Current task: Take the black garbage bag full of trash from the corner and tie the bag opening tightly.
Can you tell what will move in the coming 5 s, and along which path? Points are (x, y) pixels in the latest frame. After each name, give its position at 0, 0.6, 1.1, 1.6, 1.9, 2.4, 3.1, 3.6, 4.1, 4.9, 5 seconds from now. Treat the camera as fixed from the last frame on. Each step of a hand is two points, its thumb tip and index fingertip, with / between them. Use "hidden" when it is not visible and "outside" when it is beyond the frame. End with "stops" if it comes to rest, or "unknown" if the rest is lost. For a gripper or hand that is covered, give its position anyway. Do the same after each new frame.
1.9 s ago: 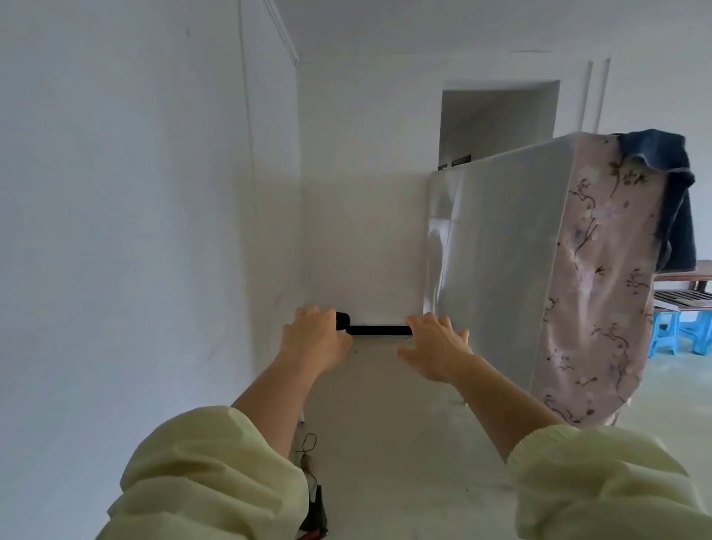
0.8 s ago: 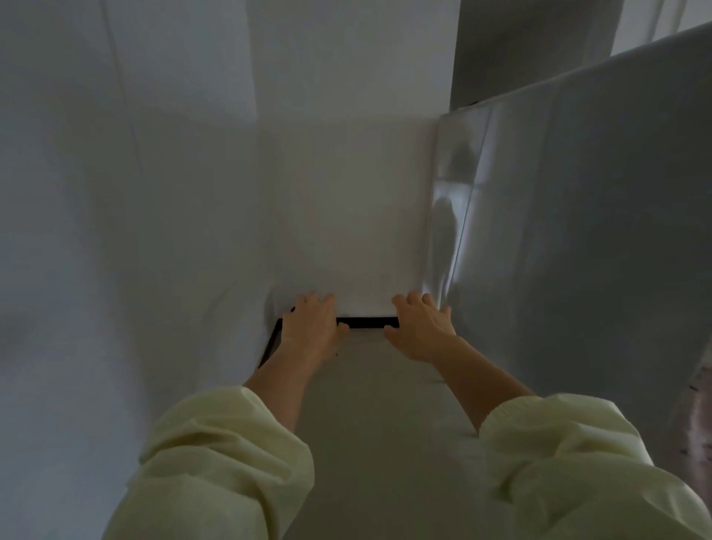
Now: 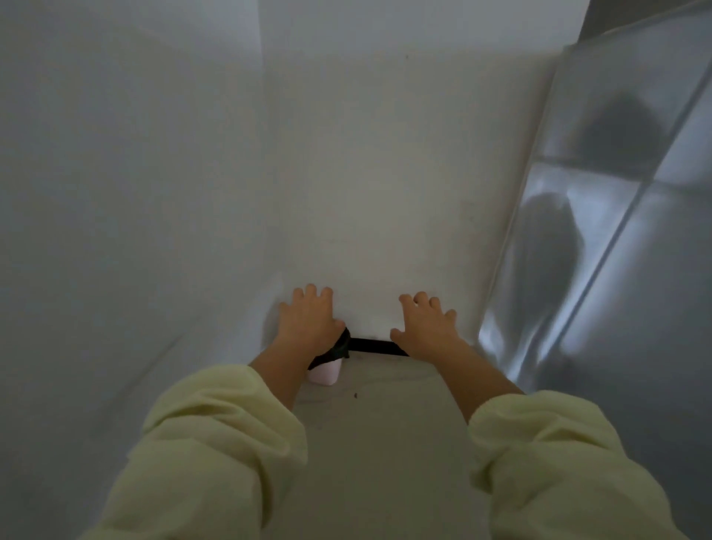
black garbage bag: (335, 347) (335, 347) (335, 347) (335, 347) (335, 347) (321, 344) (322, 345) (323, 341) (324, 337) stops
left hand: (338, 315)/(327, 294) (333, 250)/(325, 244) (329, 250)/(322, 249) (326, 280)/(318, 281) (320, 318)/(312, 318) (302, 334)/(294, 339) (301, 339)/(301, 344) (306, 335)/(305, 336) (341, 344)/(334, 341) (326, 335)/(322, 339) (324, 332)/(318, 333)
right hand: (392, 328)/(403, 299) (361, 256)/(365, 246) (352, 252)/(354, 246) (346, 279)/(345, 276) (344, 310)/(344, 308) (332, 318)/(334, 316) (335, 319)/(338, 323) (327, 321)/(327, 322) (337, 326)/(348, 323) (334, 324)/(339, 324) (330, 319)/(335, 319)

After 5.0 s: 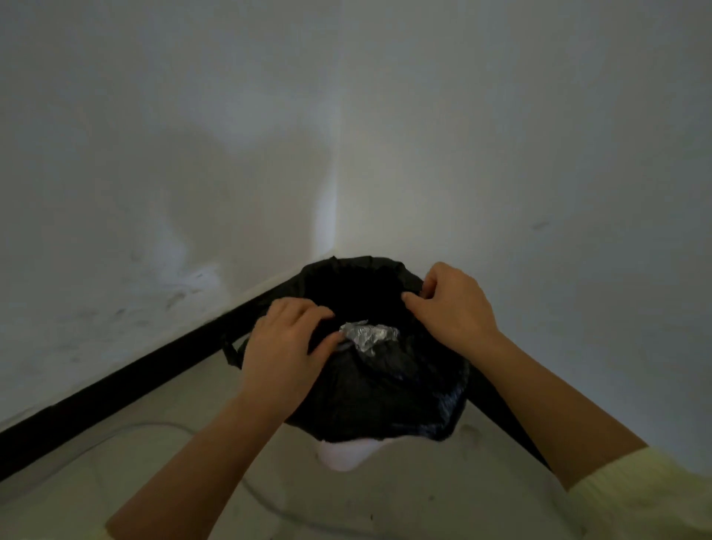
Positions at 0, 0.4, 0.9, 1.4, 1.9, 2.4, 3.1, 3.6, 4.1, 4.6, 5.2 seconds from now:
black garbage bag: (367, 351) (358, 355) (360, 356) (361, 360) (371, 354) (308, 272) (66, 477) (119, 535) outside (121, 510) (114, 488)
left hand: (341, 329)/(326, 316) (296, 318)/(258, 284) (296, 303)/(297, 273) (306, 343)/(272, 294) (302, 318)/(313, 324) (168, 151)/(210, 167) outside (30, 451)/(11, 481) (92, 522)/(77, 471) outside outside
right hand: (407, 289)/(426, 295) (386, 274)/(406, 249) (380, 270)/(379, 274) (371, 319)/(367, 290) (427, 307)/(436, 310) (424, 133)/(441, 133) (122, 361)/(142, 359) (151, 433)/(177, 448) (178, 482)/(195, 472) (178, 368)/(187, 384) (137, 461)/(190, 400)

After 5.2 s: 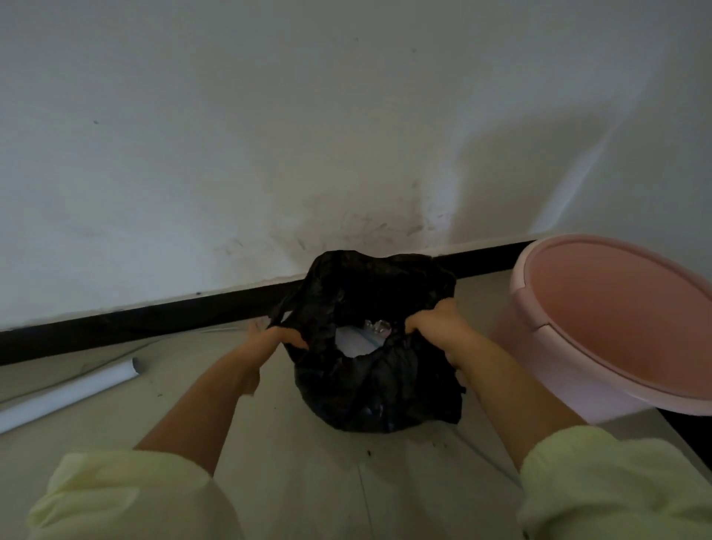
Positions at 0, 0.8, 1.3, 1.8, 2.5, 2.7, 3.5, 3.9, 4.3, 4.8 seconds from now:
black garbage bag: (373, 343) (388, 326) (413, 330) (413, 330) (412, 303) (412, 308) (404, 323) (418, 340) (403, 332) (405, 333)
left hand: (306, 347)/(262, 320) (299, 293)/(296, 285) (348, 313)/(318, 315) (351, 213)/(361, 233) (311, 117)/(329, 132) (305, 130)/(321, 134) (441, 212)/(395, 180) (494, 263)/(489, 235) (438, 247)/(432, 249) (443, 255)/(424, 265)
right hand: (405, 329)/(432, 307) (445, 282)/(468, 251) (484, 206)/(493, 184) (479, 264)/(488, 263) (593, 212)/(587, 191) (560, 203)/(562, 206) (488, 195)/(479, 182) (460, 225)/(437, 204) (483, 206)/(474, 221) (454, 242)/(471, 257)

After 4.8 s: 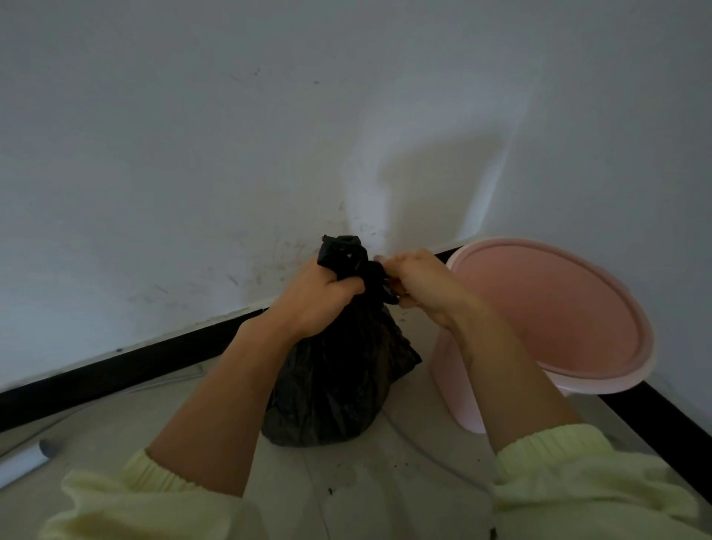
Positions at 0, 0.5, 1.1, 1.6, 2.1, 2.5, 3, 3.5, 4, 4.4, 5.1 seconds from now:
black garbage bag: (339, 365) (335, 363) (328, 372) (325, 374) (332, 369) (332, 369) (323, 367) (321, 374) (325, 384) (323, 387) (329, 389)
left hand: (365, 281)/(351, 292) (338, 271)/(351, 297) (337, 302)/(348, 288) (311, 286)/(314, 271) (308, 298)/(305, 280) (320, 280)/(310, 282) (235, 315)/(237, 321) (281, 310)/(284, 327) (292, 310)/(287, 321) (271, 324)/(268, 326) (256, 316)/(255, 321)
right hand: (378, 265)/(393, 278) (380, 224)/(384, 240) (352, 324)/(362, 315) (340, 304)/(349, 301) (344, 267)/(332, 300) (341, 271)/(340, 276) (393, 296)/(390, 293) (350, 318)/(352, 320) (332, 318)/(333, 342) (358, 339)/(361, 342) (379, 327)/(377, 340)

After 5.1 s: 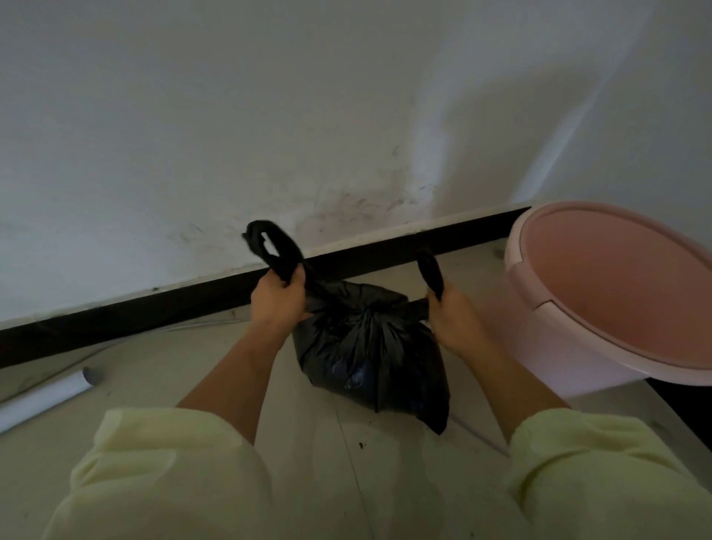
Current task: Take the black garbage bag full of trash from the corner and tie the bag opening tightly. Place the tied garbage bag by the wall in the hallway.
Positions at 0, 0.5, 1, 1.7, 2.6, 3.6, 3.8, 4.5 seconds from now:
black garbage bag: (372, 347) (385, 350) (387, 343) hidden hidden hidden hidden hidden
left hand: (300, 264)/(297, 270) (365, 308)/(370, 291) (376, 316)/(367, 315) unknown
right hand: (429, 288)/(425, 301) (372, 275)/(385, 275) (381, 236)/(387, 245) unknown

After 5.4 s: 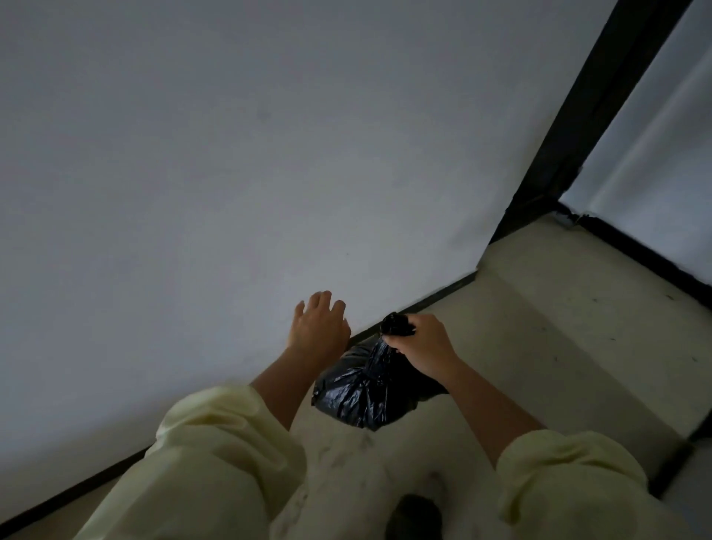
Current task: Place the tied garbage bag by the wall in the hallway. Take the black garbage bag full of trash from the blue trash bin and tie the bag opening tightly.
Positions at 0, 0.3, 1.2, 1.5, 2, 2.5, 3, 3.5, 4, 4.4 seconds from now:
black garbage bag: (373, 384) (428, 301) (439, 292) (429, 309) (432, 299) (477, 260) hidden hidden hidden hidden
left hand: (343, 316)/(339, 300) (396, 257)/(391, 246) (408, 251)/(413, 230) (402, 253)/(408, 234) (405, 266)/(407, 241) (406, 288)/(387, 280) (232, 537)/(197, 530) unknown
right hand: (385, 336)/(395, 342) (429, 272)/(439, 280) (439, 279)/(445, 282) (432, 294)/(436, 297) (431, 289)/(434, 285) (424, 286)/(411, 276) (268, 476)/(237, 450) outside unknown

